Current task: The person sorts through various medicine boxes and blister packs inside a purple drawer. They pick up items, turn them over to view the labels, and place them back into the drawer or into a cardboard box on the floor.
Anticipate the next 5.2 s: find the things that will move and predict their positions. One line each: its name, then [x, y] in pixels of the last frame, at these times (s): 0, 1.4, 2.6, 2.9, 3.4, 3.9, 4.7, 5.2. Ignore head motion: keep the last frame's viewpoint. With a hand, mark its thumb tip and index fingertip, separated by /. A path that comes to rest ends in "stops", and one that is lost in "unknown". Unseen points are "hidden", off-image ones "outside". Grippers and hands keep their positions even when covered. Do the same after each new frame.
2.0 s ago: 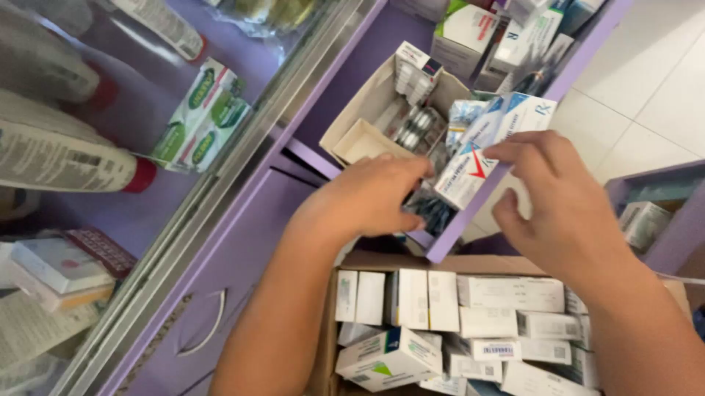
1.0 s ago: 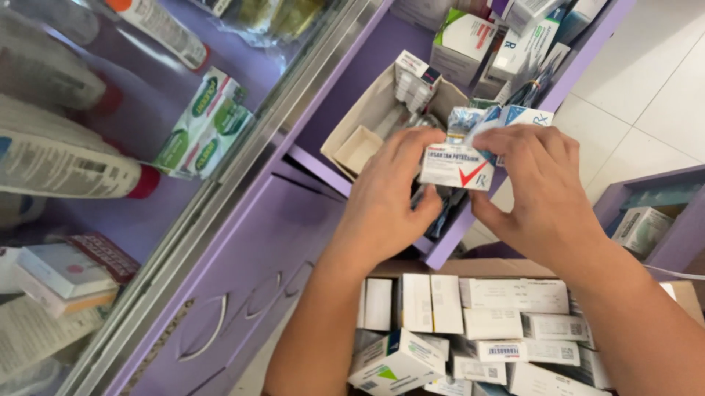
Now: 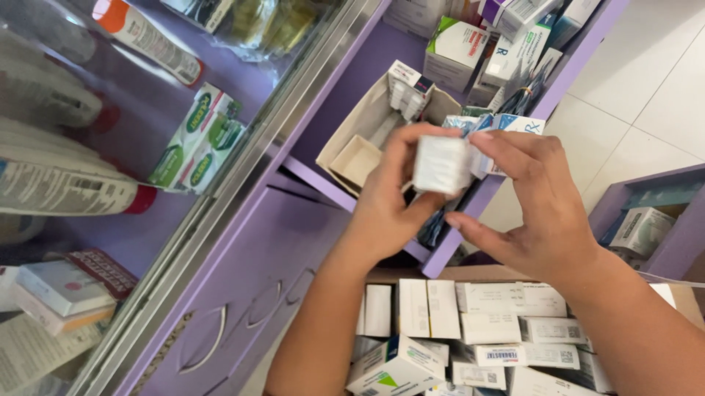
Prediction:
white Losartan Potassium box with red check mark: [443, 165] [466, 168] [479, 163] [472, 179] [479, 164] [493, 188] [484, 179] [478, 175]
left hand: [450, 197]/[441, 134] [422, 170]/[461, 131] [469, 218]/[452, 125] [446, 201]/[459, 156] [450, 191]/[440, 117] [466, 220]/[469, 178] [444, 206]/[445, 159] [459, 201]/[450, 159]
right hand: [450, 215]/[482, 137] [475, 191]/[496, 132] [483, 189]/[477, 149] [466, 207]/[478, 158] [490, 189]/[512, 144] [481, 202]/[490, 150] [487, 200]/[513, 145] [488, 196]/[508, 157]

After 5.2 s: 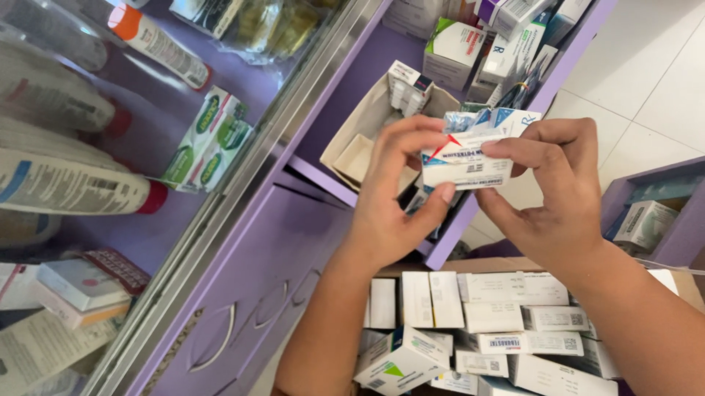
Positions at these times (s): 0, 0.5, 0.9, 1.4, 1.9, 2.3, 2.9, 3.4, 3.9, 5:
white Losartan Potassium box with red check mark: [467, 162] [465, 162] [461, 172] [447, 153] [458, 162] [433, 160] [386, 150] [371, 158] [376, 161] [379, 178]
left hand: [450, 188]/[439, 148] [448, 186]/[409, 149] [447, 171]/[435, 171] [435, 177]/[430, 131] [440, 183]/[445, 140] [420, 183]/[404, 162] [379, 174]/[358, 151] [369, 177]/[358, 147] [374, 185]/[362, 162] [351, 181]/[354, 177]
right hand: [480, 183]/[494, 143] [473, 188]/[501, 152] [445, 224]/[490, 177] [472, 185]/[495, 140] [468, 186]/[479, 132] [458, 183]/[467, 146] [408, 162]/[392, 129] [394, 158]/[368, 145] [403, 163]/[378, 159] [393, 158]/[391, 157]

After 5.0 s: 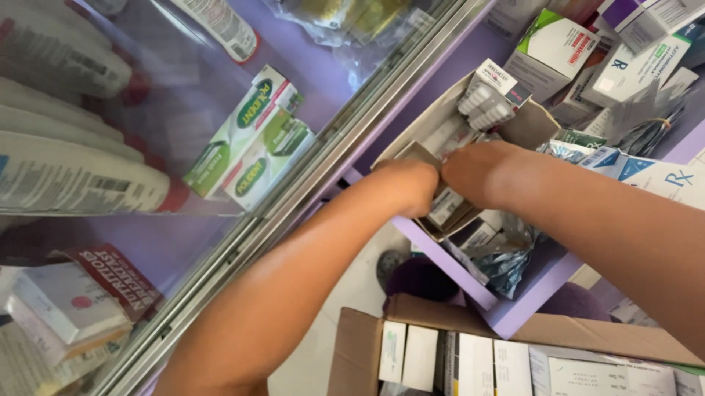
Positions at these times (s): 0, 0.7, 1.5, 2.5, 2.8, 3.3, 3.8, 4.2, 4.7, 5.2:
small white and blue Rx medicine box: [662, 180] [662, 180] hidden [609, 205] [618, 207] [603, 196] [597, 206] [594, 221] [596, 222] [616, 232]
left hand: [412, 204]/[414, 197] [409, 204]/[440, 199] [614, 287]/[611, 264] [689, 282]/outside [702, 288]/outside [652, 269]/outside [654, 257]/[673, 220] [645, 268]/[696, 236] [658, 271]/[697, 241] [685, 317]/outside
right hand: [467, 183]/[462, 180] [468, 185]/[469, 185] [669, 219]/[668, 174] outside outside outside outside outside outside outside

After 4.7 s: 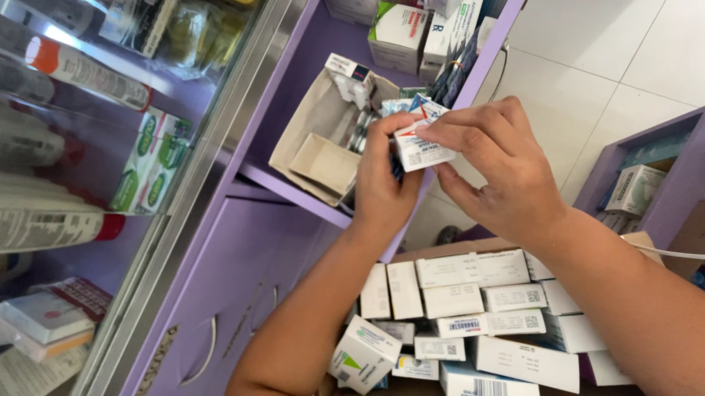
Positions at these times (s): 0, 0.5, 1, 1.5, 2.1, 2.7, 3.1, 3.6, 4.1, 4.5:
small white and blue Rx medicine box: [423, 144] [426, 145] [430, 142] [419, 122] [421, 131] [324, 148] [305, 149] [320, 151] [323, 155] [328, 165]
left hand: [419, 154]/[408, 121] [410, 172]/[407, 137] [420, 162]/[412, 132] [380, 142]/[377, 109] [405, 158]/[396, 112] [314, 177]/[280, 154] [293, 178]/[276, 170] [303, 170]/[294, 152] [309, 168]/[310, 161] [308, 164]/[310, 160]
right hand: [439, 164]/[424, 131] [442, 164]/[429, 138] [444, 160]/[441, 134] [441, 145]/[458, 100] [429, 161]/[442, 106] [359, 170]/[335, 112] [323, 155]/[291, 124] [337, 153]/[318, 140] [333, 151]/[331, 141] [326, 149]/[323, 138]

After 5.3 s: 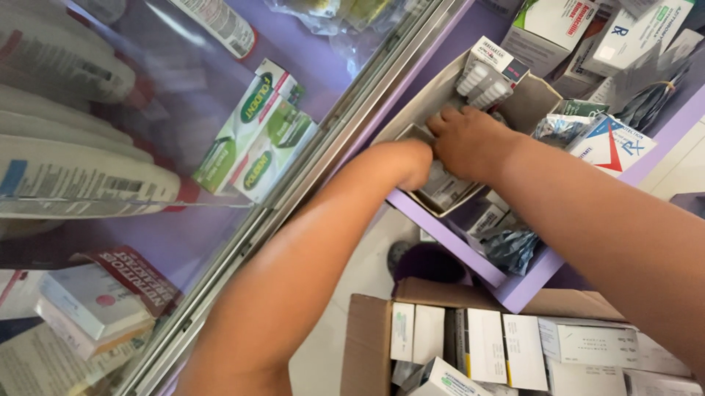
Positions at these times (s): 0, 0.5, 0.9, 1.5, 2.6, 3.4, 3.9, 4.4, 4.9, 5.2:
small white and blue Rx medicine box: [436, 177] [440, 181] [451, 187] stops
small white and blue Rx medicine box: [611, 146] [611, 146] [611, 146] hidden [577, 168] [585, 184] [572, 267] [585, 285] stops
left hand: [408, 179]/[410, 177] [415, 183]/[414, 181] [425, 173]/[428, 161] [544, 199]/[570, 122] [638, 206]/[657, 146] [668, 221]/[686, 173] [641, 335]/[675, 266] [613, 341]/[658, 289] [613, 337]/[660, 289] [613, 331]/[673, 290]
right hand: [452, 160]/[447, 155] [452, 164]/[439, 158] [462, 151]/[456, 146] [597, 158]/[599, 135] [669, 175]/[680, 132] outside [702, 350]/[699, 274] [681, 382]/outside [670, 372]/outside [671, 367]/outside

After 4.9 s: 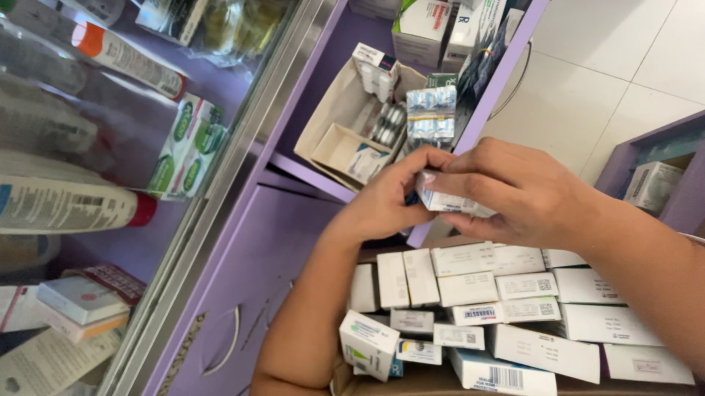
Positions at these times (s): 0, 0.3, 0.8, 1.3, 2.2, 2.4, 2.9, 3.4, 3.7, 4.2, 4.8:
small white and blue Rx medicine box: [452, 197] [450, 194] [446, 182] [450, 163] [447, 144] [438, 134] [406, 121] [352, 118] [339, 118] [332, 113] [346, 138]
left hand: [442, 216]/[457, 170] [439, 211]/[460, 166] [434, 191]/[441, 156] [440, 173]/[430, 140] [458, 186]/[430, 126] [452, 177]/[411, 123] [372, 151]/[360, 99] [330, 150]/[306, 123] [321, 147]/[294, 132] [317, 138]/[291, 105] [316, 147]/[309, 145]
right hand: [453, 217]/[435, 182] [453, 213]/[437, 180] [462, 206]/[444, 177] [447, 199]/[465, 173] [482, 137]/[487, 130] [461, 142]/[480, 122] [431, 122]/[428, 91] [368, 126]/[346, 99] [355, 122]/[336, 101] [342, 118]/[312, 75] [341, 131]/[334, 113]

